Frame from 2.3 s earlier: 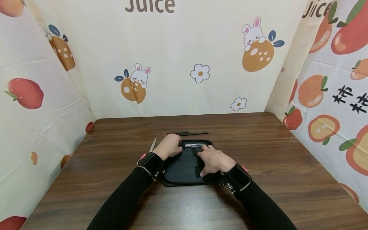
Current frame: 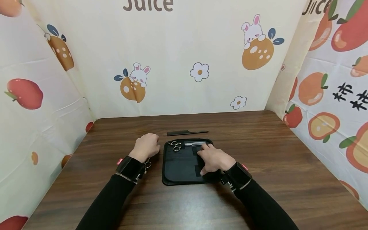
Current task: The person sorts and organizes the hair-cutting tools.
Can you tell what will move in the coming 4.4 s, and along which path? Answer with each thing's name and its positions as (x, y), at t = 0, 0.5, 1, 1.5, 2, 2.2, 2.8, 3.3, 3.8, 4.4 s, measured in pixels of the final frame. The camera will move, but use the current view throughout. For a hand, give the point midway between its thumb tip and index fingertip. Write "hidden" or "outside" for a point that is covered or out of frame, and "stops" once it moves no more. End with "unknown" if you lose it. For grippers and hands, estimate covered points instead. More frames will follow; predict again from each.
silver hair-cutting scissors: (147, 164) (150, 154) (153, 153) (159, 149) (167, 144) (170, 143) (183, 139) (190, 141) (192, 140) (196, 137)
left hand: (156, 147) (148, 160) (152, 160) (157, 156) (163, 151) (167, 149) (182, 145) (189, 147) (190, 147) (184, 149)
right hand: (199, 166) (199, 166) (199, 166) (199, 165) (199, 162) (198, 155) (191, 140) (193, 134) (194, 134) (197, 132)

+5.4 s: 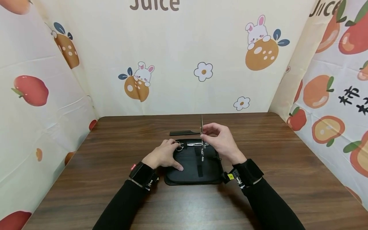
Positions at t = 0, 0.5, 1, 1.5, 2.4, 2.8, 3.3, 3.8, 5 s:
silver hair-cutting scissors: (202, 139) (208, 137) (208, 137) (210, 139) (212, 146) (212, 148) (211, 148) (208, 149) (202, 150)
right hand: (202, 134) (205, 135) (207, 140) (211, 140) (216, 147) (217, 148) (215, 149) (210, 149) (204, 150)

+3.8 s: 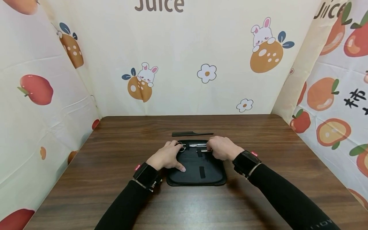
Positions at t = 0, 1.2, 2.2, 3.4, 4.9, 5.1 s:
silver hair-cutting scissors: (210, 151) (205, 152) (203, 152) stops
right hand: (213, 152) (207, 152) stops

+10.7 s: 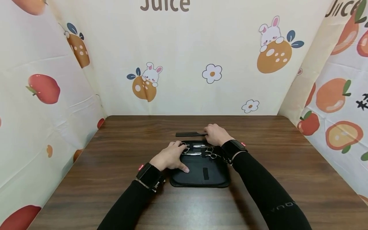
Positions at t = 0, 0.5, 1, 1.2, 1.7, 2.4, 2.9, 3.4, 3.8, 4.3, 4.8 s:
black tail comb: (195, 134) (198, 136) (202, 133) (204, 132) (205, 135) (199, 144) (196, 153) (192, 157) (188, 157) (185, 159) (182, 165)
right hand: (205, 135) (210, 139) (211, 137) (211, 136) (211, 140) (206, 150) (200, 159) (200, 162) (205, 159) (208, 155) (208, 156)

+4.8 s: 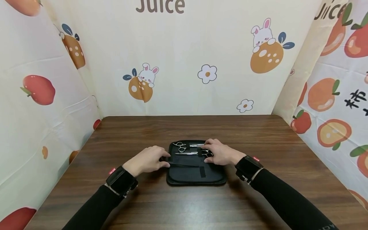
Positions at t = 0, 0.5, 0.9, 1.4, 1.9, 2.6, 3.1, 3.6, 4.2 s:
black tail comb: (178, 164) (177, 166) (176, 167) (177, 167) (184, 169) (181, 168) (184, 168) (184, 168) (189, 169)
left hand: (169, 162) (169, 165) (170, 166) (171, 167) (177, 169) (173, 170) (177, 171) (171, 171) (177, 172)

